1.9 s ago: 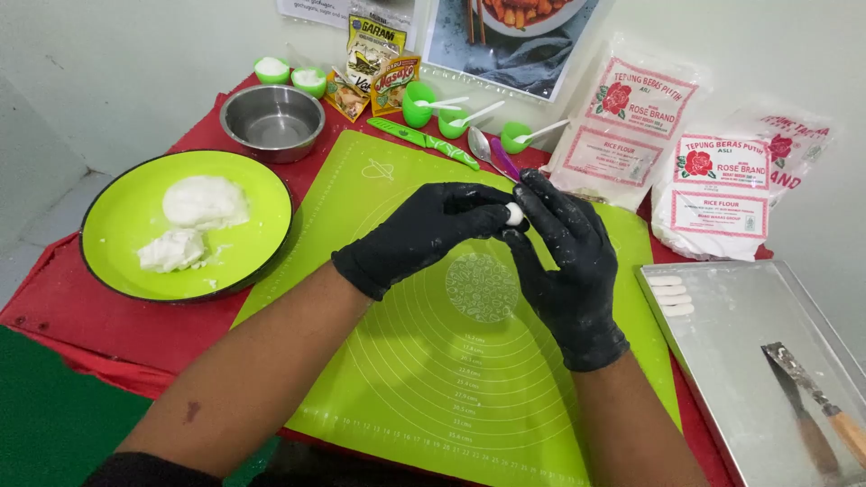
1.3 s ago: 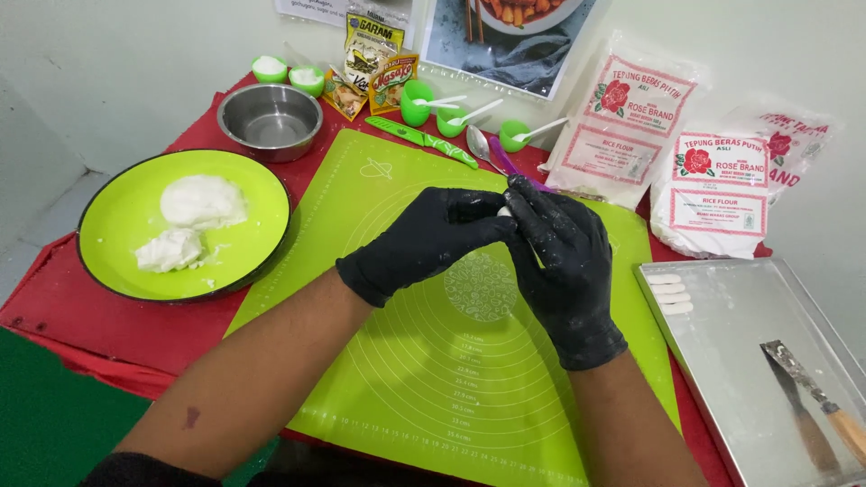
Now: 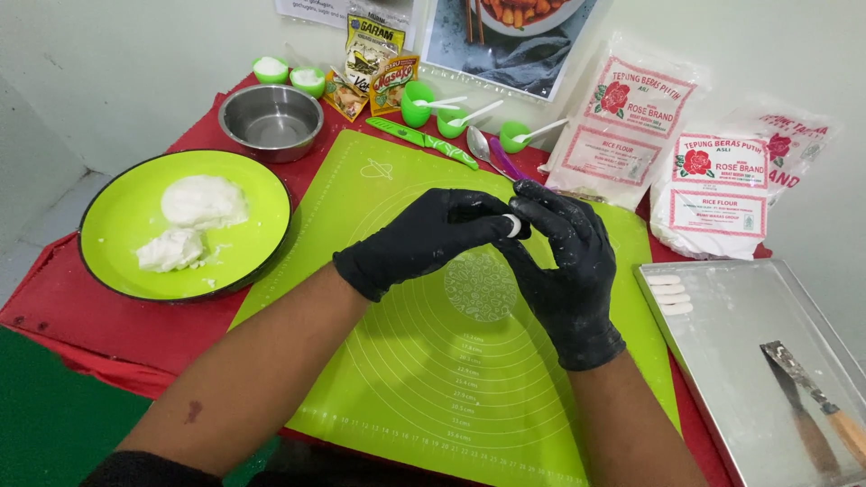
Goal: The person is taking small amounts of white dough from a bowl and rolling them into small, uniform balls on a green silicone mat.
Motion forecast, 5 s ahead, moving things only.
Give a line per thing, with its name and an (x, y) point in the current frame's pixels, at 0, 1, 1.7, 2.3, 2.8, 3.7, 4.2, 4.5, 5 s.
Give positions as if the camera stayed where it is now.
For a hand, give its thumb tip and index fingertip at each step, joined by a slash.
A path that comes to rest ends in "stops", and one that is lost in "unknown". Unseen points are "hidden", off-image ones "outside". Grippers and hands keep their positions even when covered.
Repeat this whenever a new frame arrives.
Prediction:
larger white dough piece: (513, 225) (510, 221) (506, 214) (516, 225) (495, 242) (466, 271) stops
left hand: (519, 226)/(524, 217) (519, 226)/(528, 215) (516, 221)/(520, 202) (516, 222)/(518, 214) (482, 189)/(484, 183) (472, 221)/(468, 204) (497, 207)/(503, 193) (499, 215)/(502, 202) (496, 218)/(495, 224)
right hand: (495, 224)/(513, 204) (498, 223)/(514, 203) (517, 216)/(518, 212) (506, 224)/(509, 205) (492, 251)/(485, 234) (500, 220)/(497, 197) (500, 227)/(509, 215) (502, 223)/(506, 208) (501, 226)/(500, 216)

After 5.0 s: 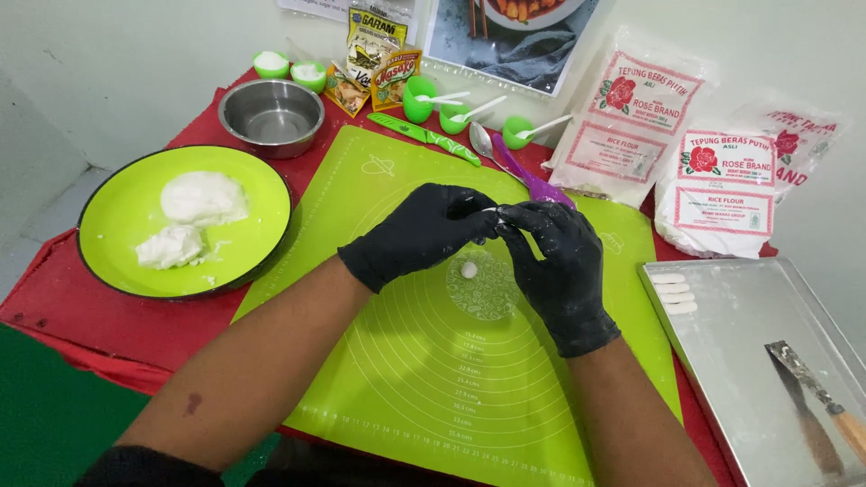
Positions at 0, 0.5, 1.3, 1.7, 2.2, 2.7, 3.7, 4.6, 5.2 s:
larger white dough piece: (468, 269) (468, 269) (468, 269) (468, 269) (481, 250) (493, 232) (493, 216) (509, 217) (503, 217)
smaller white dough piece: (495, 211) (502, 216) (449, 199) (445, 210) (444, 212) hidden hidden hidden hidden
left hand: (500, 215)/(498, 221) (505, 216)/(501, 228) (454, 199)/(454, 193) (451, 211)/(451, 202) (451, 214)/(452, 199) (473, 200)/(468, 180) (504, 232)/(506, 215) (503, 217)/(511, 197) (505, 218)/(501, 206)
right hand: (504, 224)/(503, 214) (510, 217)/(510, 213) (514, 214)/(513, 197) (472, 255)/(466, 248) (472, 287)/(455, 276) (488, 240)/(484, 216) (494, 226)/(495, 202) (503, 226)/(508, 193) (501, 229)/(504, 193)

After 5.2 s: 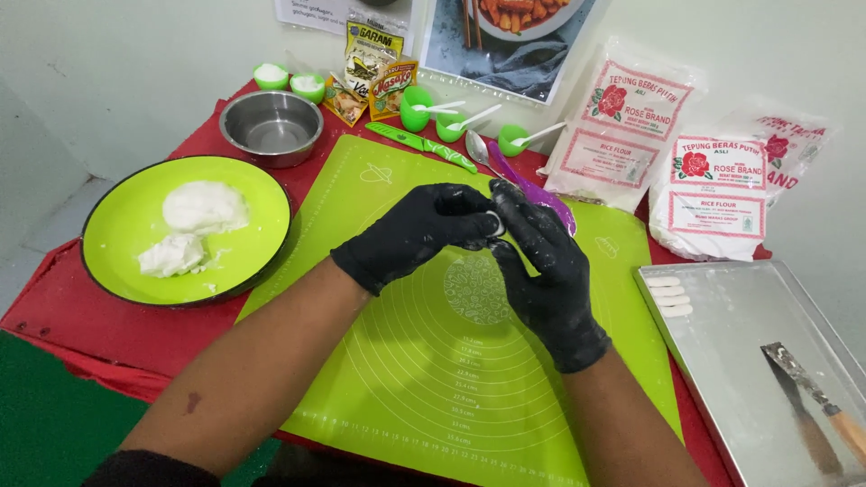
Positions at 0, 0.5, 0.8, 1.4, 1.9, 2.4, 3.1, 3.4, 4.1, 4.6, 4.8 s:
larger white dough piece: (495, 223) (508, 222) (507, 224) (510, 229) (500, 236) (453, 157) (266, 91) (271, 120) (278, 119) (447, 133) (542, 228)
left hand: (499, 224)/(495, 213) (502, 220)/(500, 217) (503, 213)/(505, 211) (512, 220)/(517, 213) (521, 222)/(519, 220) (462, 139)/(472, 144) (270, 96)/(261, 79) (269, 126)/(269, 111) (281, 119)/(280, 113) (435, 122)/(448, 118) (535, 218)/(550, 210)
right hand: (494, 235)/(496, 200) (497, 227)/(507, 209) (496, 232)/(507, 208) (496, 229)/(513, 212) (489, 227)/(500, 215) (500, 225)/(499, 196) (465, 264)/(467, 241) (464, 263)/(465, 240) (463, 262)/(463, 242) (508, 225)/(501, 191) (594, 227)/(574, 166)

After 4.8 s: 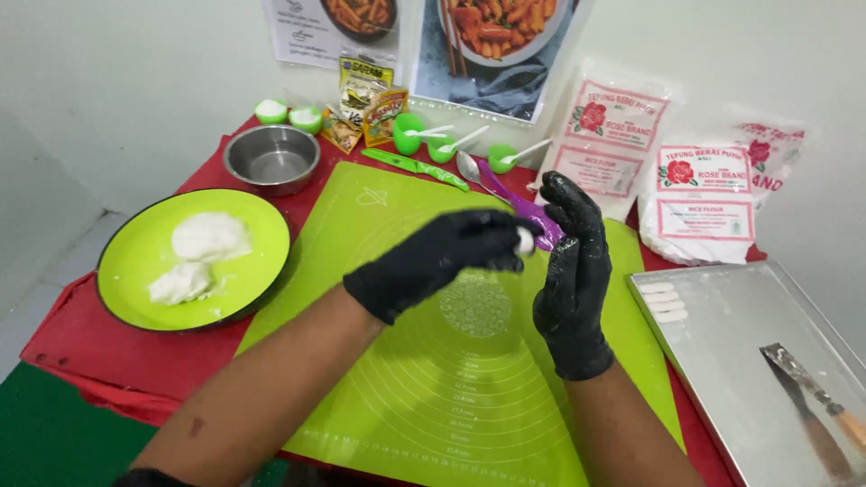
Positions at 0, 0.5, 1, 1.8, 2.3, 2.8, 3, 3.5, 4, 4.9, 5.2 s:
larger white dough piece: (524, 241) hidden hidden hidden hidden hidden hidden hidden hidden hidden (423, 242)
left hand: (517, 232)/(532, 223) (458, 197)/(512, 212) (450, 198)/(493, 198) (489, 225)/(530, 233) (521, 248)/(555, 243) (392, 184)/(427, 160) (415, 189)/(457, 174) (366, 172)/(405, 150) (350, 166)/(397, 139) (357, 160)/(411, 139) (364, 170)/(426, 151)
right hand: (569, 238)/(549, 182) (453, 289)/(447, 229) (422, 325)/(426, 234) (486, 274)/(487, 196) (531, 279)/(558, 248) (401, 318)/(406, 230) (402, 354)/(396, 256) (392, 341)/(393, 255) (393, 350)/(384, 258) (391, 357)/(382, 267) (424, 307)/(419, 233)

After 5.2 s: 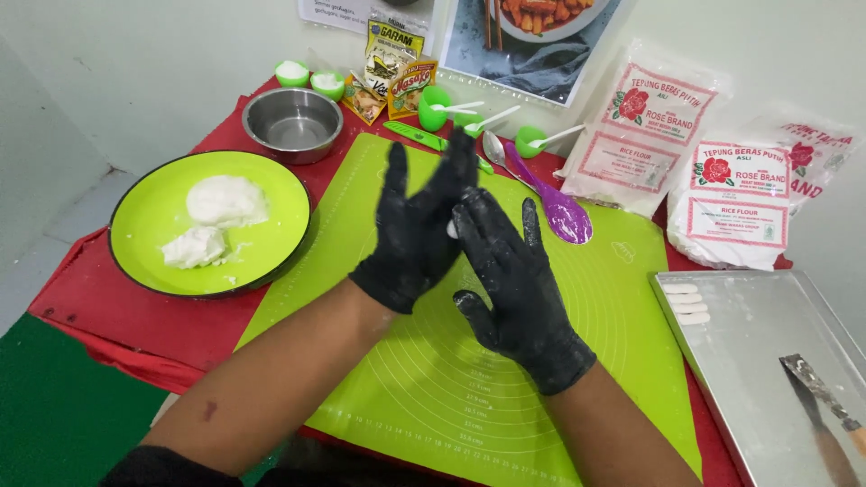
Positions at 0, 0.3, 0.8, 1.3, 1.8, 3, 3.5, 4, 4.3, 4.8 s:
larger white dough piece: (453, 229) hidden hidden hidden hidden (443, 233) (436, 231) (442, 235) (445, 237) (453, 225)
left hand: (394, 146)/(461, 131) (394, 145)/(455, 128) (388, 142)/(458, 123) (400, 151)/(476, 135) (404, 154)/(477, 137) (380, 144)/(456, 119) (383, 146)/(454, 121) (392, 150)/(465, 129) (376, 147)/(450, 122) (379, 145)/(455, 123)
right hand: (453, 298)/(453, 218) (426, 330)/(418, 248) (432, 334)/(413, 259) (426, 335)/(413, 258) (433, 327)/(419, 263) (456, 298)/(439, 248) (448, 315)/(425, 260) (445, 314)/(427, 260) (462, 292)/(440, 245) (461, 278)/(454, 230)

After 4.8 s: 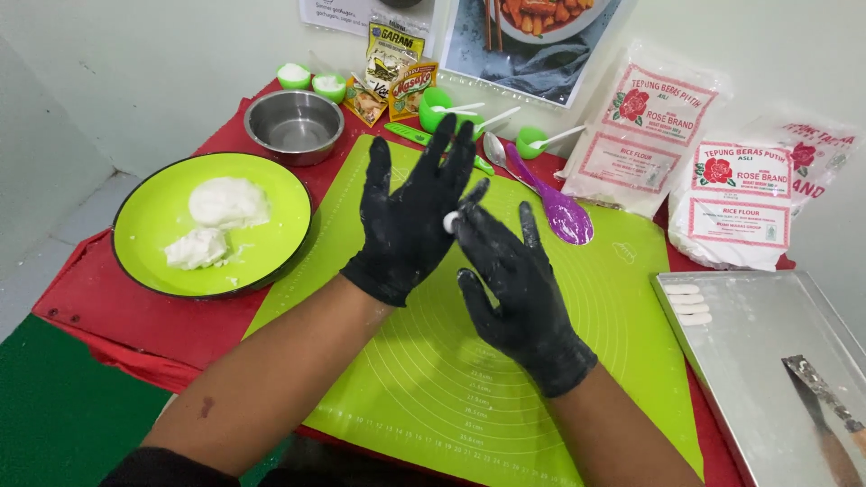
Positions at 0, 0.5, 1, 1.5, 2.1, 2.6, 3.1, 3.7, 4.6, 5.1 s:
larger white dough piece: (452, 221) (449, 232) (479, 249) (533, 223) (530, 235) (522, 294) (525, 316) (514, 292) (531, 333) (539, 331)
left hand: (379, 142)/(453, 120) (391, 149)/(473, 131) (430, 148)/(493, 138) (535, 238)/(539, 208) (525, 222)/(531, 211) (499, 271)/(492, 262) (496, 282)/(488, 277) stops
right hand: (460, 273)/(452, 225) (460, 261)/(448, 222) (465, 255)/(477, 230) (524, 227)/(542, 205) (515, 238)/(525, 218) (517, 304)/(515, 284) (513, 325)/(513, 308) (507, 306)/(510, 290) (522, 338)/(525, 322) (525, 340)/(529, 320)

